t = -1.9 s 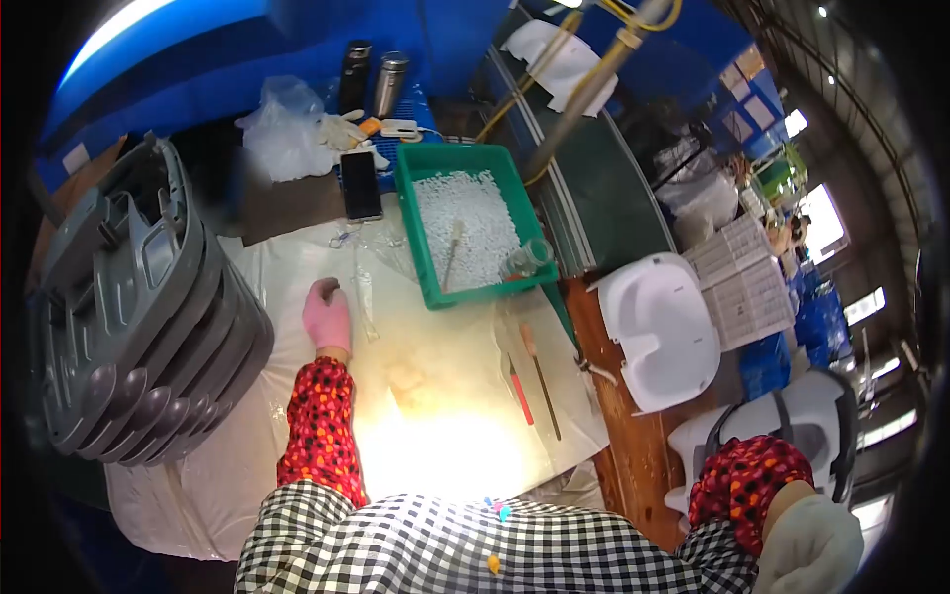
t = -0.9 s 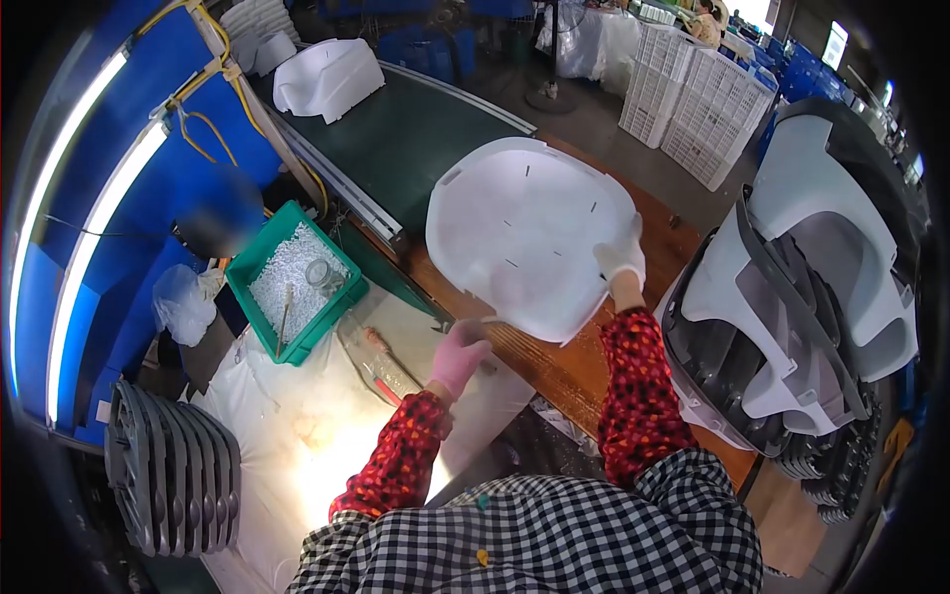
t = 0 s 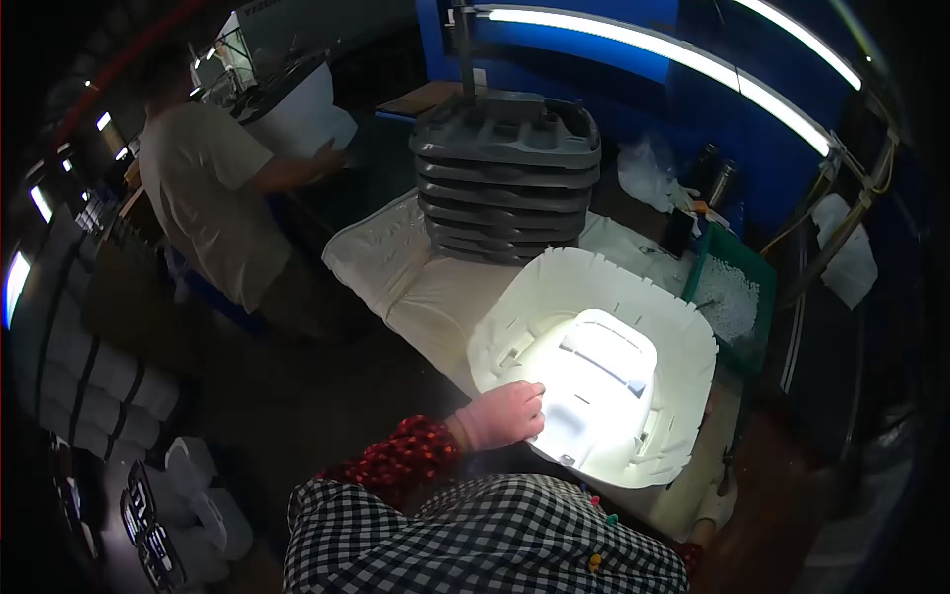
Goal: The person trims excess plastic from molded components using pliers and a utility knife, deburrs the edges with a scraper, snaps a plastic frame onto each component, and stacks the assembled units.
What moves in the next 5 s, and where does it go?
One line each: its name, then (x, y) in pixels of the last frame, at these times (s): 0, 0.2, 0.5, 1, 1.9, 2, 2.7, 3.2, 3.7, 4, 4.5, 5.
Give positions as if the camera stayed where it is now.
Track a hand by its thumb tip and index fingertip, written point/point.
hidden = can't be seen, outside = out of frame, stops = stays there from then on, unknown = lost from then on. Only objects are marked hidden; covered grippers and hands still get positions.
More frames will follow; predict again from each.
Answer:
white molded plastic shell: (594, 364) (577, 360) (584, 365) (580, 364) (595, 356) (583, 362) (575, 365) (582, 367) (582, 367) (577, 367) (582, 363) (563, 356)
cutting pliers: (724, 472) (724, 472) (726, 478) (645, 364) (646, 360) (652, 381) (715, 394) (568, 293) (568, 304) (569, 303) (688, 293) (729, 461)
left hand: (527, 427)/(534, 419) (512, 426)/(521, 419) (520, 433)/(525, 425) (533, 390)/(536, 380) (593, 354)/(584, 353) (592, 355)/(585, 351) (636, 330)/(639, 323) (591, 375)/(596, 367) (601, 372)/(601, 368) (593, 370)/(594, 371) (597, 368)/(601, 357) (628, 263)/(610, 269)
right hand: (716, 474)/(727, 470) (693, 493)/(731, 469) (702, 496)/(738, 478) (664, 393)/(674, 351) (632, 375)/(639, 362) (634, 396)/(641, 377) (701, 426)/(724, 380) (573, 294)/(578, 290) (562, 290)/(571, 284) (581, 298)/(579, 293) (692, 316)/(694, 286) (680, 442)/(690, 439)

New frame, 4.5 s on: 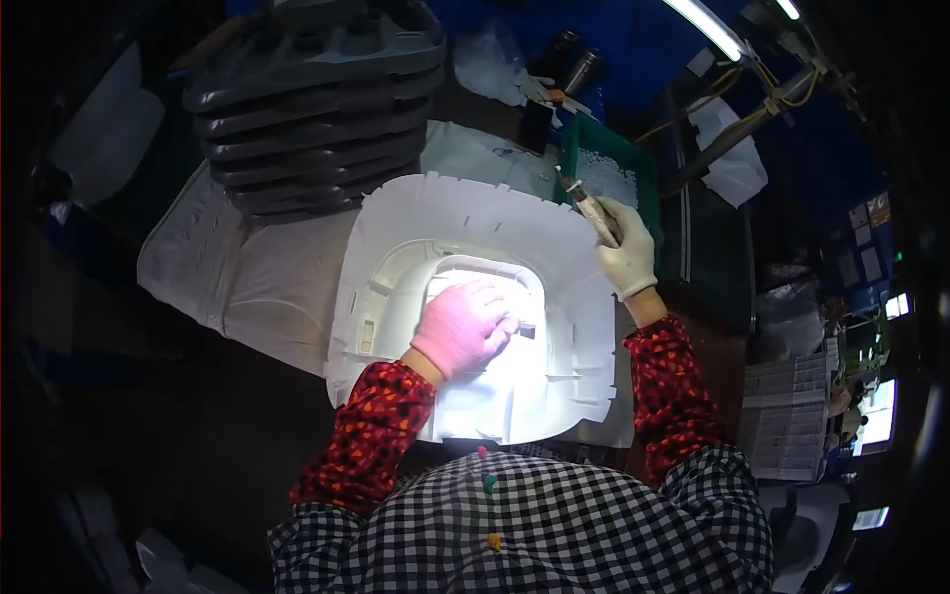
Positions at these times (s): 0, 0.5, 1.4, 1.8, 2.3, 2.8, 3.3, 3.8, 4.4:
white molded plastic shell: (472, 309) (479, 305) (613, 318) (603, 323) (480, 318) (495, 324) (496, 325) (497, 325) (508, 330)
cutting pliers: (588, 208) (647, 356) stops
red utility knife: hidden (585, 345) (765, 265) (737, 241) (533, 300) (456, 297) (453, 288) (454, 281) (621, 329)
left hand: (506, 327)/(505, 310) (504, 181)/(477, 190) (531, 437)/(543, 381) (515, 432)/(520, 388) (374, 292)/(392, 296) (437, 297)/(388, 230) (442, 291)/(389, 227) (439, 287)/(389, 223) (428, 277)/(445, 199)
right hand: (601, 236)/(600, 202) (598, 354)/(605, 346) (752, 254)/(752, 233) (714, 237)/(711, 213) (534, 301)/(513, 285) (454, 299)/(437, 296) (448, 291)/(435, 292) (447, 285)/(435, 286) (615, 332)/(599, 330)

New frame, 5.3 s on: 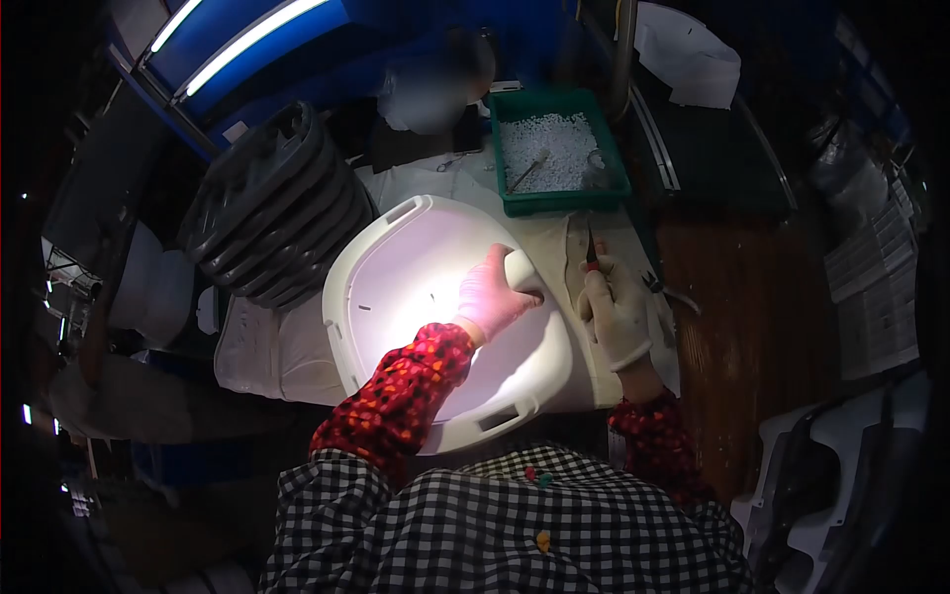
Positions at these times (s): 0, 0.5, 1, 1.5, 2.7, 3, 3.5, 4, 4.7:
white molded plastic shell: (445, 319) (324, 367) (329, 371) (332, 367) (327, 350) stops
red utility knife: (592, 264) (446, 354) (450, 341) (457, 335) (419, 316) (418, 317) (420, 309) (409, 290) (438, 304)
left hand: (537, 302)/(509, 257) (348, 393)/(300, 347) (358, 393)/(310, 350) (357, 388)/(312, 342) (352, 384)/(313, 321) (359, 383)/(315, 321) (358, 384)/(312, 326) (338, 388)/(306, 328) (363, 383)/(309, 326)
right hand: (592, 272)/(583, 272) (444, 358)/(440, 345) (446, 348)/(446, 337) (451, 342)/(455, 333) (419, 320)/(424, 314) (411, 319)/(422, 317) (420, 307)/(420, 304) (405, 291)/(404, 285) (441, 308)/(443, 310)

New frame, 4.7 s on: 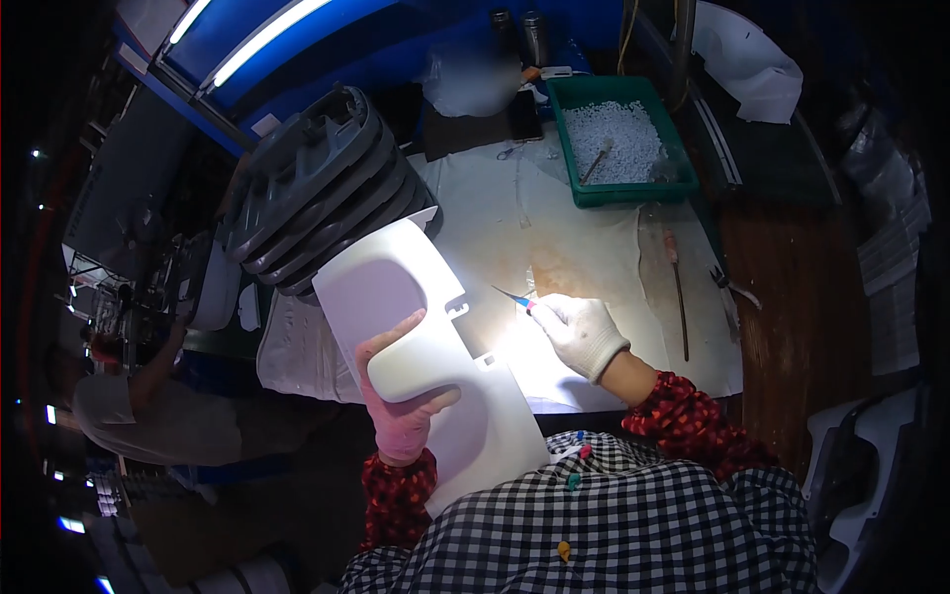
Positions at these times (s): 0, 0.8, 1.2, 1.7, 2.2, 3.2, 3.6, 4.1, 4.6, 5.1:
white molded plastic shell: (427, 359) (420, 364) (423, 364) (416, 365) (416, 367) (425, 291) (507, 243) (515, 231) (494, 226) (505, 249)
red utility knife: (528, 304) (507, 327) (512, 315) (494, 307) (491, 306) (629, 329) stops
cloth-tipped scraper rod: (678, 290) (678, 290) (678, 290) (678, 290) (678, 290) (678, 290) (680, 259) (680, 143) (680, 137) (583, 147)
left hand: (470, 399)/(401, 336) (464, 404)/(401, 339) (466, 400)/(404, 338) (451, 406)/(400, 343) (450, 405)/(398, 341) (350, 409)/(304, 269) (450, 238)/(444, 205) (488, 208)/(466, 183) (486, 208)/(465, 183) (489, 217)/(465, 191)
right hand: (539, 310)/(536, 312) (512, 327)/(530, 342) (522, 317)/(527, 316) (502, 309)/(499, 305) (499, 309)/(495, 306) (633, 280)/(635, 263) (681, 272)/(682, 270) (678, 146)/(680, 143) (690, 146)/(684, 149) (585, 154)/(578, 147)

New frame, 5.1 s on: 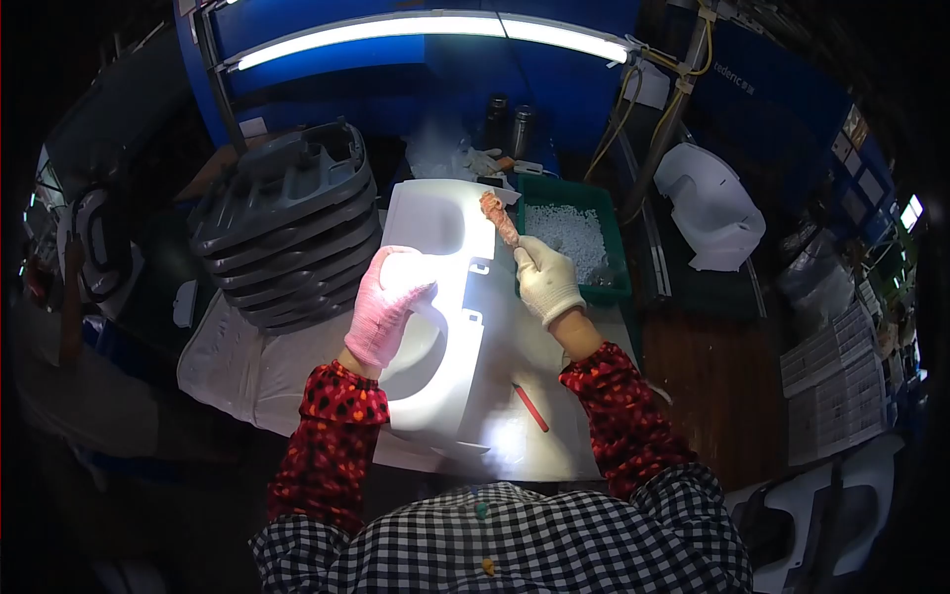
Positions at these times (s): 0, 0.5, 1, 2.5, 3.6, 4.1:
white molded plastic shell: (435, 309) (436, 314) (435, 316) (413, 365) (420, 358) (422, 357)
cloth-tipped scraper rod: (515, 245) (505, 293) (494, 303) (455, 404) (404, 339) (368, 325)
left hand: (429, 282)/(416, 257) (430, 285)/(419, 261) (420, 283)/(417, 260) (433, 457)/(410, 413) (421, 448)/(422, 420) (421, 446)/(423, 418)
right hand: (518, 250)/(514, 243) (508, 300)/(505, 289) (509, 307)/(495, 294) (486, 407)/(477, 401) (429, 344)/(427, 342) (391, 328)/(383, 333)

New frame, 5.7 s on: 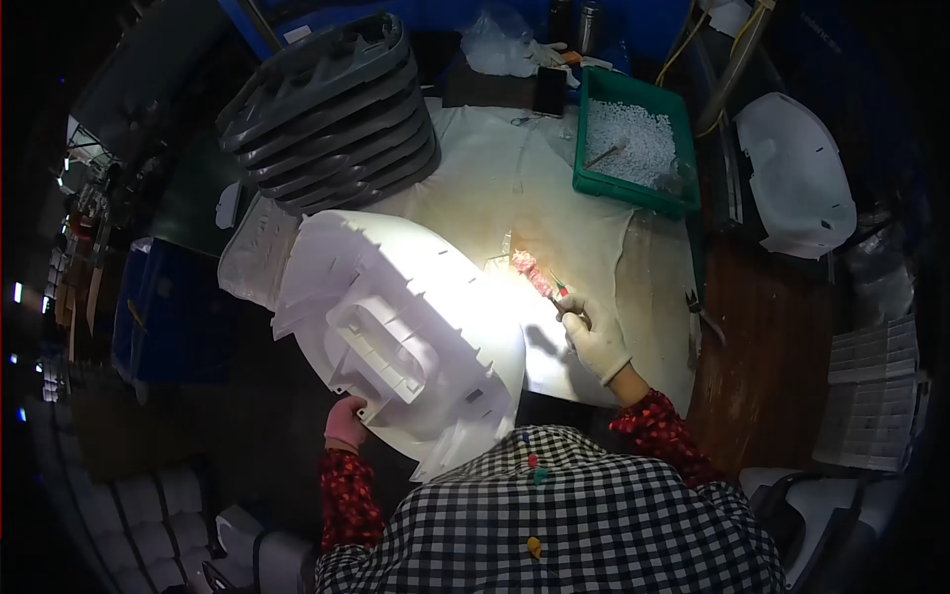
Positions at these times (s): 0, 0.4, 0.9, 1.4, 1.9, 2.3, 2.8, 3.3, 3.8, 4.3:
white molded plastic shell: (404, 339) (384, 360) (384, 361) (381, 356) (412, 325) (495, 243) (442, 212) stops
red utility knife: hidden (570, 307) (570, 307) (570, 307) (571, 300) (628, 273) hidden hidden hidden hidden
cloth-tipped scraper rod: (554, 294) (488, 394) (427, 298) (431, 297) (578, 295) (636, 277) hidden hidden hidden hidden
gray plastic frame: (312, 80) (312, 80) (312, 80) (312, 80) (312, 80) (312, 80) (305, 67) (191, 44) (487, 227) (506, 246)
left hand: (362, 408)/(364, 397) (397, 398)/(396, 384) (399, 383)/(399, 368) (383, 399)/(383, 383) (352, 390)/(363, 379) (463, 354)/(491, 353) (278, 87)/(289, 83) (207, 118)/(209, 116) (398, 305)/(399, 243) (351, 221)/(355, 224)
right hand: (568, 320)/(562, 308) (504, 397)/(499, 390) (458, 315)/(453, 305) (457, 318)/(453, 307) (574, 321)/(583, 313) (630, 290)/(642, 294) (638, 317)/(645, 285) (663, 266)/(676, 243) (628, 214)/(622, 206) (656, 204)/(661, 180)

